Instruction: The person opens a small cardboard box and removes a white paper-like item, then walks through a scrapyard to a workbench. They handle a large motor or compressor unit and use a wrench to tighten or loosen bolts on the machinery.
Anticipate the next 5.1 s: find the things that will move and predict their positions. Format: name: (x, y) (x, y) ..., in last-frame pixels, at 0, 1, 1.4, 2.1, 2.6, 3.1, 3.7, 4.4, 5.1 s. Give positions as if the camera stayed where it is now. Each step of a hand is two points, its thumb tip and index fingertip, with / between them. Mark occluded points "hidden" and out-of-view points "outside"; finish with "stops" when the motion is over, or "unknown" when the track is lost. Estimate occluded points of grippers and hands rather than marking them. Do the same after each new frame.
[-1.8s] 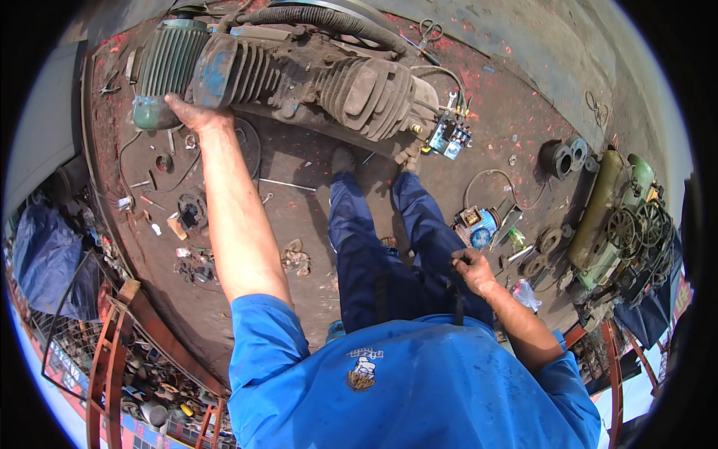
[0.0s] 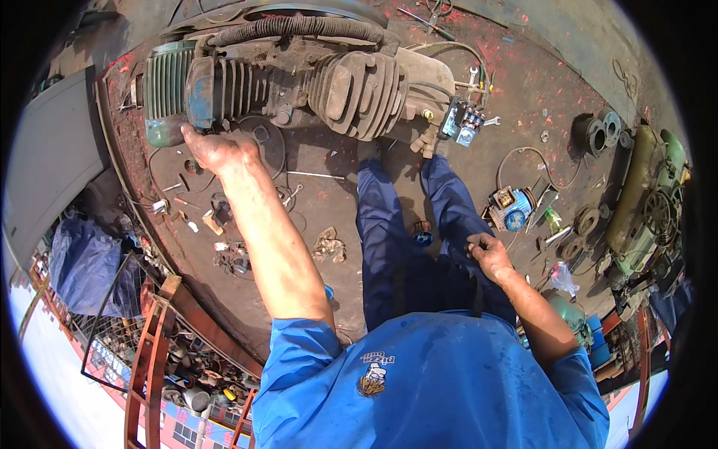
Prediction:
small dark metal part: (476, 245) (454, 232) (457, 231) (456, 227) (453, 231) (432, 243) (410, 253) (401, 251) (402, 247)
left hand: (182, 125)/(191, 105) (151, 123)/(177, 92) (152, 129)/(176, 95) (154, 130)/(176, 94) (153, 132)/(176, 97) (160, 130)/(178, 92) (162, 128)/(187, 92) (171, 127)/(190, 96) (168, 126)/(187, 96)
right hand: (472, 248)/(470, 241) (453, 233)/(450, 229) (452, 231)/(450, 228) (452, 228)/(450, 225) (447, 230)/(445, 227) (428, 240)/(427, 237) (404, 254)/(404, 249) (392, 255)/(396, 248) (393, 251)/(398, 242)

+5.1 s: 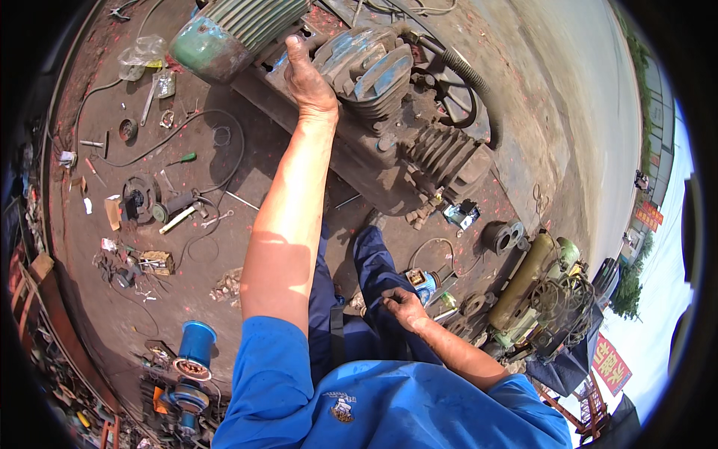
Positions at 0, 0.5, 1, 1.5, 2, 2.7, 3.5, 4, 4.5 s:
small dark metal part: (392, 299) (392, 298) (393, 298) (393, 298) (400, 304) (452, 295) stops
left hand: (284, 42)/(324, 37) (283, 36)/(317, 30) (313, 37)/(320, 18) (315, 45)/(323, 24) (364, 167)/(364, 156) (424, 168)/(447, 146) (431, 175)/(453, 152) (423, 173)/(440, 151) (419, 165)/(422, 155)
right hand: (386, 301)/(384, 295) (387, 299)/(385, 295) (389, 301)/(388, 296) (389, 301)/(387, 298) (397, 306)/(394, 304) (449, 297)/(444, 293) (451, 299)/(445, 294) (448, 299)/(443, 294) (444, 303)/(440, 297)

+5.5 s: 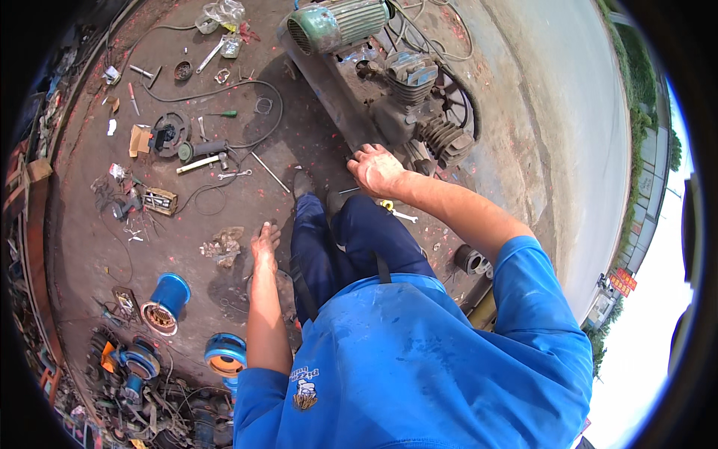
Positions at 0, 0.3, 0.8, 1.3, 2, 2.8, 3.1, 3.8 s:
left hand: (267, 225)/(269, 226) (256, 286)/(261, 286) (261, 238)/(269, 238) (278, 306)/(284, 303) (234, 320)/(242, 314) (120, 346)/(124, 342) (83, 355)/(84, 352) (51, 355)/(51, 353)
right hand: (361, 174)/(359, 166) (359, 90)/(363, 86) (375, 91)/(370, 88) (375, 97)/(369, 88) (175, 147)/(174, 137) (64, 236)/(65, 229) unknown

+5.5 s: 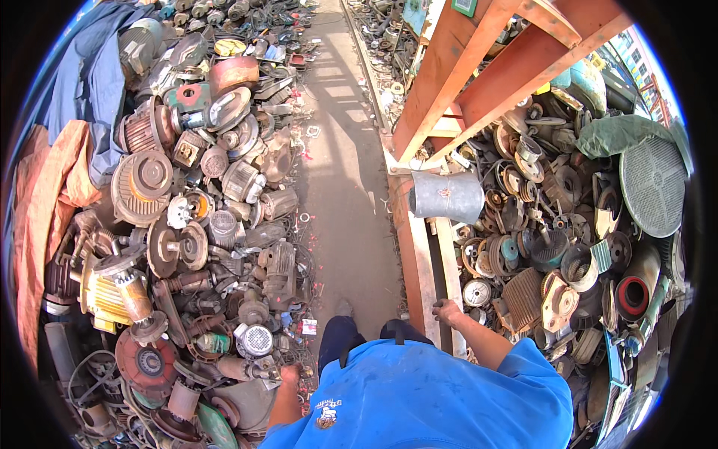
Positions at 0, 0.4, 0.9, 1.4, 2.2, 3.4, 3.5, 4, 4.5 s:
left hand: (302, 364)/(304, 367) (269, 202)/(269, 207) (277, 150)/(279, 148) (343, 21)/(343, 23) (410, 12)/(410, 12) (376, 79)/(376, 85) (372, 90)/(372, 97) (319, 162)/(319, 173) (411, 241)/(409, 240)
right hand: (436, 310)/(437, 308) (373, 170)/(375, 171) (356, 78)/(358, 82) (399, 83)/(402, 86) (350, 43)/(349, 48) (284, 87)/(282, 92) (280, 92)/(277, 97) (278, 105)/(277, 107) (250, 242)/(247, 245)

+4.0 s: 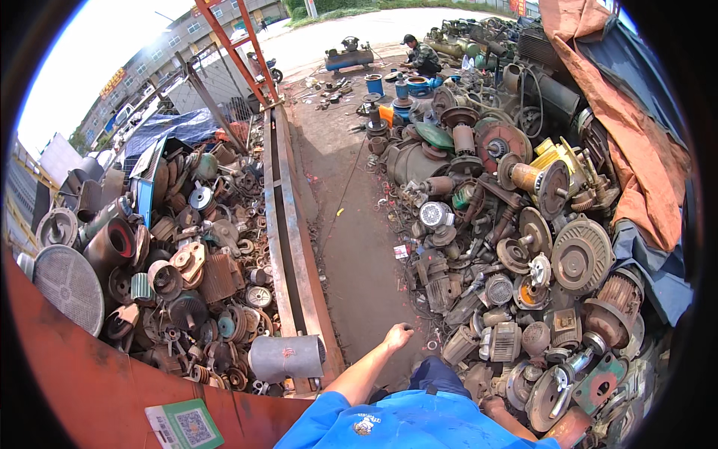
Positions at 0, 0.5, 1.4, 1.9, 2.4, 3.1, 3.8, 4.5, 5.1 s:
left hand: (412, 332)/(410, 328) (315, 298)/(317, 299) (280, 163)/(282, 165) (280, 145)/(280, 146) (270, 97)/(270, 99) (277, 90)/(277, 93) (280, 72)/(281, 73) (273, 66)/(273, 67) (276, 63)/(277, 64)
right hand: (482, 405)/(482, 404) (449, 252)/(451, 252) (381, 162)/(385, 162) (335, 99)/(338, 102) (337, 98)/(338, 99) (317, 68)/(319, 69) (317, 59)/(319, 61) (306, 56)/(308, 58) (308, 52)/(309, 54)

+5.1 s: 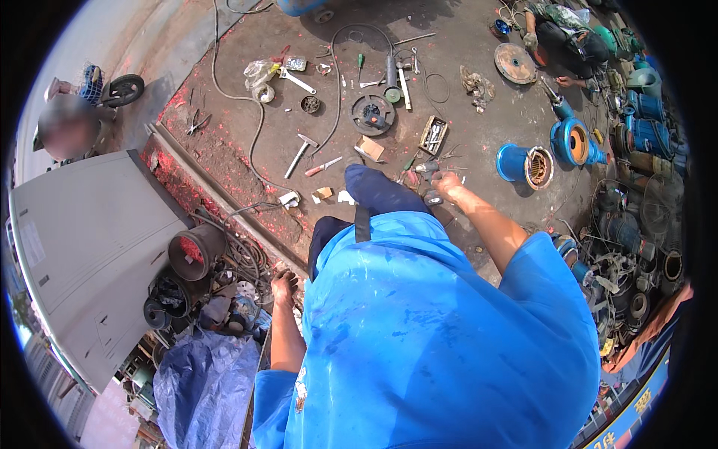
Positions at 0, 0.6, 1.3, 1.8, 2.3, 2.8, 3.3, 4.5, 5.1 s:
small dark metal part: hidden hidden hidden (402, 40) (402, 39) (403, 38) hidden outside outside
left hand: (289, 272)/(289, 269) (228, 181)/(232, 180) (177, 56)/(181, 58) (238, 17)/(240, 23) outside outside (359, 16)/(358, 19) outside outside
right hand: (432, 182)/(433, 180) (421, 135)/(422, 134) (348, 98)/(353, 103) (396, 36)/(398, 43) (433, 45)/(431, 54) (400, 33)/(398, 38) (376, 41)/(378, 44) outside outside

